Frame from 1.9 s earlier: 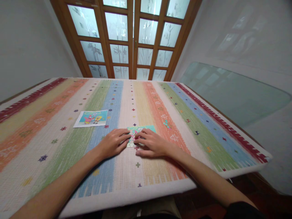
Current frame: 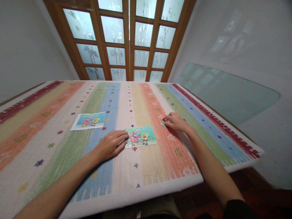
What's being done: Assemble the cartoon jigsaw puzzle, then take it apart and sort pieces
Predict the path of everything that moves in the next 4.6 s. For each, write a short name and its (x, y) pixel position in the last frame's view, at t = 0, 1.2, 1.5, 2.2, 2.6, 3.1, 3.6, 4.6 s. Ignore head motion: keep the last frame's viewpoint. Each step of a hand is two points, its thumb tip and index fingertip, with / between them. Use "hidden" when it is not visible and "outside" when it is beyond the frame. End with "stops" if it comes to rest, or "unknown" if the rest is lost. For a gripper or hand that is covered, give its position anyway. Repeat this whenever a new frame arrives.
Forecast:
small turquoise jigsaw piece: (165, 125) (166, 128) (167, 127) (140, 134) (136, 135) (133, 136) stops
right hand: (164, 122)/(163, 121) (166, 131)/(167, 128) (165, 131)/(168, 129) (142, 138)/(140, 139) (141, 147)/(135, 144) (135, 151)/(131, 143) (134, 153)/(131, 143) (166, 121)/(163, 121)

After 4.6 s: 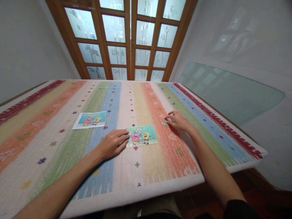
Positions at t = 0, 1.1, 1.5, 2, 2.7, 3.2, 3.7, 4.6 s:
small turquoise jigsaw piece: (166, 120) (141, 136) (140, 139) (140, 138) (138, 138) (130, 140) stops
right hand: (167, 121)/(164, 121) (142, 138)/(140, 137) (141, 141)/(140, 139) (141, 140)/(139, 138) (144, 144)/(137, 146) (136, 151)/(129, 148) (136, 150)/(130, 146) (133, 154)/(131, 145)

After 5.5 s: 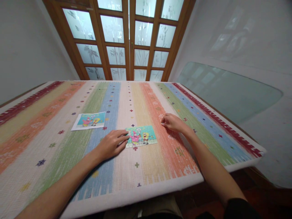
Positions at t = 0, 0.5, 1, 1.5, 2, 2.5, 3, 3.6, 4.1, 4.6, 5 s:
small turquoise jigsaw piece: (162, 123) (145, 129) (144, 130) (135, 130) (130, 133) stops
left hand: (126, 141)/(131, 139) (126, 141)/(131, 139) (126, 141)/(131, 139) (126, 141)/(131, 139) (126, 141)/(132, 138) (126, 141)/(131, 137) (126, 141)/(131, 137) (128, 143)/(131, 137) (129, 142)/(132, 135) (131, 141)/(134, 135) (133, 140)/(137, 131)
right hand: (162, 124)/(162, 125) (145, 130)/(145, 131) (146, 136)/(144, 137) (138, 141)/(132, 135) (134, 144)/(128, 136) (134, 143)/(128, 135) (139, 137)/(133, 128) (153, 143)/(146, 128) (151, 141)/(144, 129) (148, 141)/(141, 132) (144, 143)/(135, 135)

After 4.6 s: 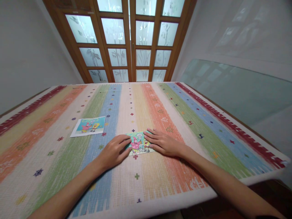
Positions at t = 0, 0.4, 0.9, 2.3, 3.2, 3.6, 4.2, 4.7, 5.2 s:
left hand: (131, 148)/(134, 142) (133, 148)/(137, 138) (129, 151)/(127, 129) (127, 153)/(127, 132) (127, 153)/(127, 133) (127, 152)/(129, 134) (126, 153)/(130, 141) (126, 152)/(130, 141) (126, 151)/(128, 135)
right hand: (150, 148)/(142, 138) (146, 151)/(136, 142) (156, 149)/(150, 129) (157, 151)/(151, 129) (157, 150)/(151, 131) (155, 151)/(149, 132) stops

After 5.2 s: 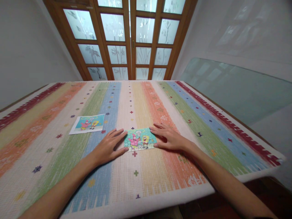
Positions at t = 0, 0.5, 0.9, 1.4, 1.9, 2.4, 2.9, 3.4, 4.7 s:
left hand: (125, 148)/(127, 133) (124, 148)/(125, 132) (125, 149)/(127, 138) (124, 146)/(127, 141) (123, 145)/(129, 139) (123, 146)/(128, 144) (123, 145)/(127, 144) (122, 145)/(128, 142) (126, 145)/(128, 133)
right hand: (154, 147)/(148, 131) (155, 148)/(149, 133) (156, 147)/(151, 133) (156, 144)/(151, 135) (156, 143)/(151, 137) (155, 147)/(151, 143) (155, 146)/(153, 144) (157, 144)/(153, 143) (155, 145)/(150, 132)

